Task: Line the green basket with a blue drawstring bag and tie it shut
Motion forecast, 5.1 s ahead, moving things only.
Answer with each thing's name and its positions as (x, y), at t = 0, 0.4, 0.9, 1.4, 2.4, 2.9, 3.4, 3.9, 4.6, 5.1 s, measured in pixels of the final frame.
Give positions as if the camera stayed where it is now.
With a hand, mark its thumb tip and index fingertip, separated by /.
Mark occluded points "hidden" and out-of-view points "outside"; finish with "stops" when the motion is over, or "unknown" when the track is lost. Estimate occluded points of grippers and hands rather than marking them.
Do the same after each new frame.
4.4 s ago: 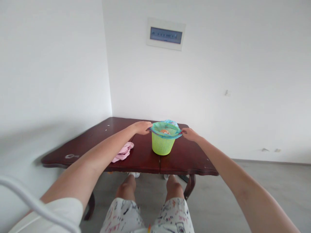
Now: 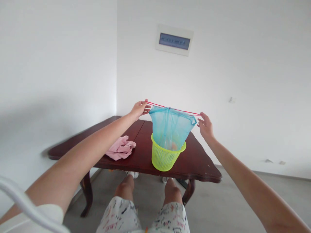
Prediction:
blue drawstring bag: (172, 128) (172, 129) (171, 132) (171, 134) (169, 137) (171, 141) (172, 138) (169, 138) (171, 143) (175, 142)
left hand: (149, 98)/(147, 105) (148, 100)/(157, 115) (166, 91)/(163, 101) (184, 100)/(181, 103) (180, 105)/(170, 118) (178, 112)/(180, 122) (175, 115)/(178, 118) (175, 104)/(178, 117) (186, 122)/(194, 126) (183, 125)/(191, 132)
right hand: (198, 123)/(201, 113) (198, 123)/(204, 117) (191, 107)/(195, 105) (183, 105)/(189, 103) (177, 111)/(178, 112) (179, 116)/(178, 117) (181, 112)/(183, 116) (180, 122)/(178, 124) (178, 129)/(174, 126) (184, 116)/(180, 122)

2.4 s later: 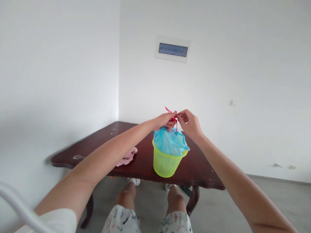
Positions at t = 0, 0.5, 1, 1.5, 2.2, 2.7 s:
blue drawstring bag: (170, 142) (172, 145) (173, 142) (170, 142) (173, 147) (176, 146)
left hand: (180, 110)/(170, 123) (178, 116)/(181, 126) (175, 119)/(178, 122) (175, 109)/(178, 122) (185, 126)/(193, 130) (183, 129)/(191, 136)
right hand: (177, 116)/(178, 117) (179, 120)/(179, 121) (181, 117)/(183, 120) (180, 127)/(178, 129) (178, 133)/(174, 130) (183, 120)/(180, 126)

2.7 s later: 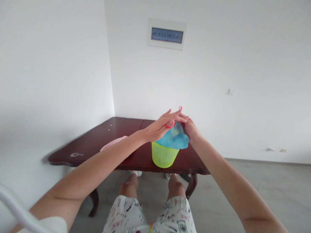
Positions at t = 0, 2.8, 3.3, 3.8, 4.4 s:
green plastic basket: (165, 155) hidden hidden (166, 147) (166, 147)
blue drawstring bag: (173, 138) (156, 126) stops
pink cloth: (113, 144) (119, 153) (131, 149) (125, 173) (159, 197)
left hand: (178, 120)/(187, 127) (122, 153)/(121, 147) (131, 149)/(133, 144) (124, 176)/(122, 163) unknown

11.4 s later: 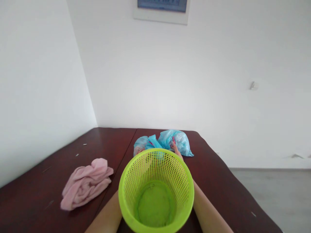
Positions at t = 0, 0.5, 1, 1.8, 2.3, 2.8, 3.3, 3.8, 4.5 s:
blue drawstring bag: (146, 144) hidden hidden (141, 140) stops
blue drawstring bag: (176, 141) (176, 141) (170, 145) (166, 145) (162, 142) (163, 143) (161, 143) (159, 142) (162, 141)

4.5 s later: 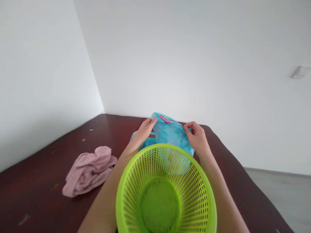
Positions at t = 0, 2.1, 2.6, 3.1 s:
left hand: (159, 118)/(157, 124) (142, 113)/(143, 116) (146, 114)/(146, 116) (146, 119)/(145, 116)

